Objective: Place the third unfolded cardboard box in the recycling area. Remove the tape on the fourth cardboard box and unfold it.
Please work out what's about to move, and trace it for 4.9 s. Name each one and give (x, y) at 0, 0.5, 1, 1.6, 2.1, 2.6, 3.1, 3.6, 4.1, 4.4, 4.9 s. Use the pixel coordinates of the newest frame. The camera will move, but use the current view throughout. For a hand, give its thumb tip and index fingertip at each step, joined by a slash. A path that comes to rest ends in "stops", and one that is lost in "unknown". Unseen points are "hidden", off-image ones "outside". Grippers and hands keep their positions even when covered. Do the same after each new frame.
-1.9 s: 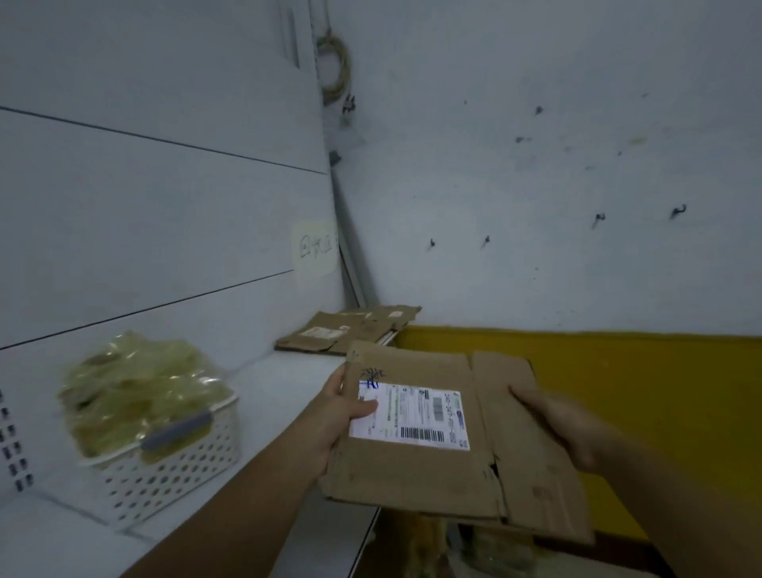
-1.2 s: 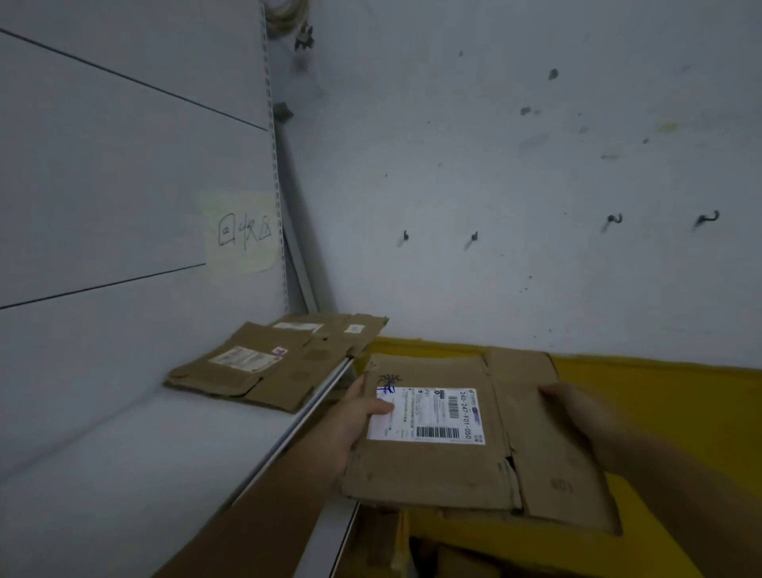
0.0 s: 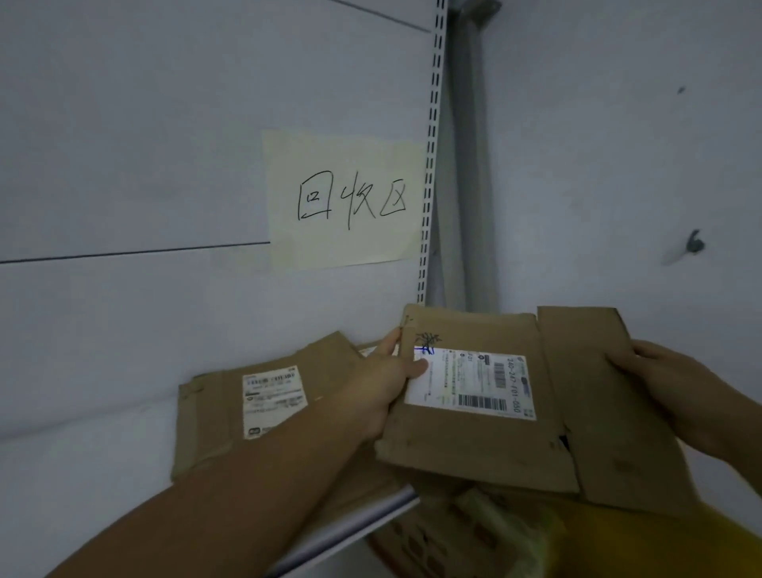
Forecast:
flattened cardboard box with white shipping label: (530, 403) (415, 358) (394, 363) (343, 406) hidden hidden hidden hidden hidden hidden hidden
left hand: (427, 366)/(413, 328) (314, 340)/(279, 326) (349, 385)/(319, 368) unknown
right hand: (601, 349)/(593, 349) (422, 314)/(419, 315) (399, 341)/(390, 339) unknown

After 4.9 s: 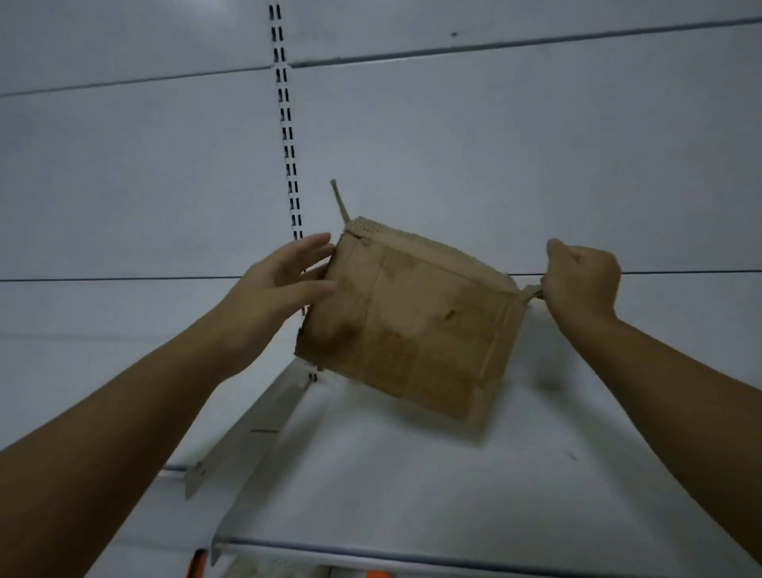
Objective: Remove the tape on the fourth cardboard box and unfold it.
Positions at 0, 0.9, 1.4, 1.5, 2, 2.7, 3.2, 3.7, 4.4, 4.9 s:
brown cardboard box with tape marks: (411, 324) (413, 348) (442, 305) (451, 310) (512, 414) (540, 402) (537, 404) (533, 392) (639, 366) (639, 366)
strip of clear packing tape: hidden hidden (391, 298) (439, 281) (506, 337) (462, 326) (563, 265) (617, 351) (676, 381) outside
left hand: (338, 284)/(334, 229) (323, 373)/(332, 369) (362, 208)/(359, 212) (375, 190)/(364, 206) (444, 313)/(414, 350) (411, 340)/(420, 353) (544, 310)/(509, 252) (569, 323)/(559, 310) outside outside
right hand: (551, 244)/(558, 279) (511, 274)/(530, 315) (543, 297)/(532, 319) (529, 326)/(518, 348) (574, 266)/(564, 277) (496, 313)/(498, 325) (569, 254)/(552, 260) (661, 358)/(658, 381) (691, 363)/(696, 353) outside

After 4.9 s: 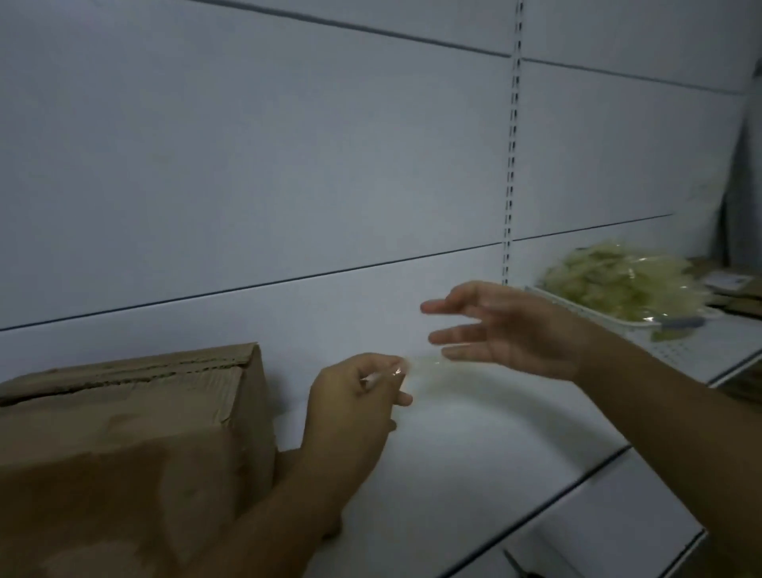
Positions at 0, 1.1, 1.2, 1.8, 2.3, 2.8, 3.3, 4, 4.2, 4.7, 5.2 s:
brown cardboard box with tape marks: (131, 465) (131, 465) (131, 465) (131, 465) (131, 465) (182, 510) outside outside outside outside (224, 557)
left hand: (399, 359)/(414, 362) (622, 268)/(608, 255) (626, 271)/(611, 251) (590, 244)/(569, 222) (460, 238)/(445, 234) (151, 351)/(143, 360) (172, 468)/(166, 395) outside/(376, 559) (245, 564)/(260, 555) outside (107, 547)/outside
right hand: (480, 309)/(445, 303) (654, 279)/(631, 283) (689, 265)/(657, 277) (654, 263)/(635, 255) (523, 245)/(507, 239) (256, 349)/(230, 320) (246, 245)/(237, 266) (333, 349)/(310, 336) (289, 384)/(262, 392) (247, 494)/(272, 508) (337, 448)/(358, 407)

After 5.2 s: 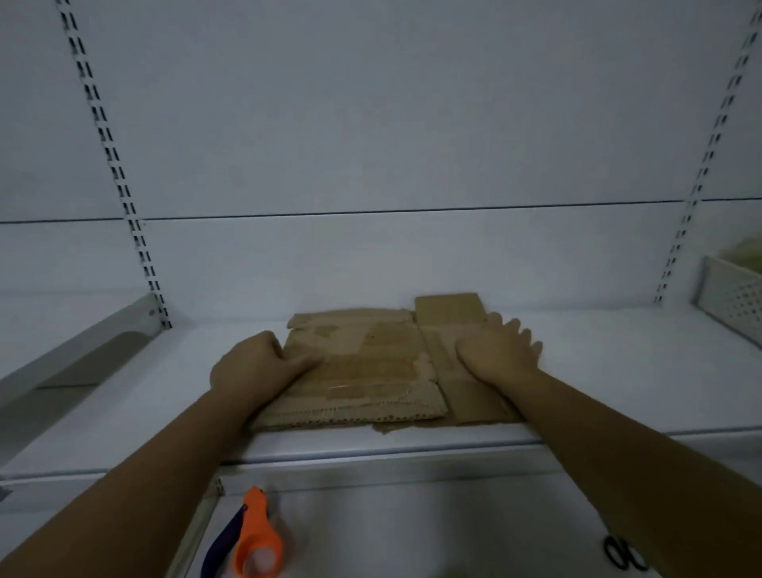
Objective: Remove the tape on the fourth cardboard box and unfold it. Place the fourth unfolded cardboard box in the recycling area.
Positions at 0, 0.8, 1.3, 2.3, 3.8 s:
brown cardboard box with tape marks: (393, 367) (521, 306) outside outside outside
left hand: (323, 349)/(280, 365) (434, 261)/(438, 300) outside outside outside
right hand: (465, 345)/(486, 324) (675, 284)/(662, 281) unknown

